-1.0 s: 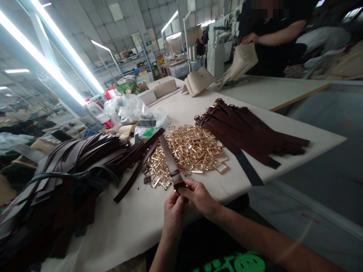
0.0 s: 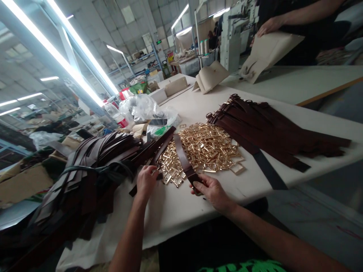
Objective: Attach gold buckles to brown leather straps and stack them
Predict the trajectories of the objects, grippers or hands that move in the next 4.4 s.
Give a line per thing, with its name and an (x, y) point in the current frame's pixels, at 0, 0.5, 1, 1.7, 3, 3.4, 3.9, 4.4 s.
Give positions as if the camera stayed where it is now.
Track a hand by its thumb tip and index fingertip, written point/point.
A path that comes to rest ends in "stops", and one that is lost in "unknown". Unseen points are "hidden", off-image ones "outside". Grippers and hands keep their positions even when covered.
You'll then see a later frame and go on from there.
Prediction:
small brown leather keeper loop: (157, 172) (179, 177) (189, 180) (188, 182) (189, 183) (191, 184) (192, 183) (192, 180)
left hand: (158, 171)/(158, 170) (177, 176)/(178, 180) (188, 184)/(185, 179) (187, 185)/(183, 184) (187, 180)/(188, 179) (188, 185)/(190, 181) (191, 184)/(191, 185) (195, 188)/(195, 188)
right hand: (192, 182)/(192, 183) (190, 185)/(192, 186) (189, 188)/(191, 189) (188, 189)/(191, 191) (188, 188)/(190, 190) (187, 190)/(191, 194) (192, 187)/(194, 190) (193, 183)/(194, 187)

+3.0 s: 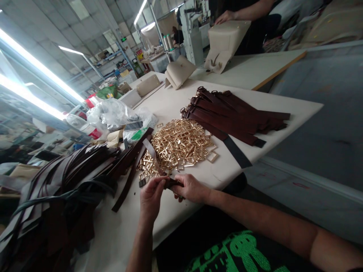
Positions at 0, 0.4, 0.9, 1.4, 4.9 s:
left hand: (165, 180)/(167, 179) (167, 185)/(169, 181) (170, 183)/(171, 184) (174, 186)/(175, 185) (133, 176)/(131, 170)
right hand: (168, 188)/(171, 189) (167, 190)/(173, 192) (171, 186)/(175, 187) (171, 182)/(174, 185) (212, 133)/(210, 132)

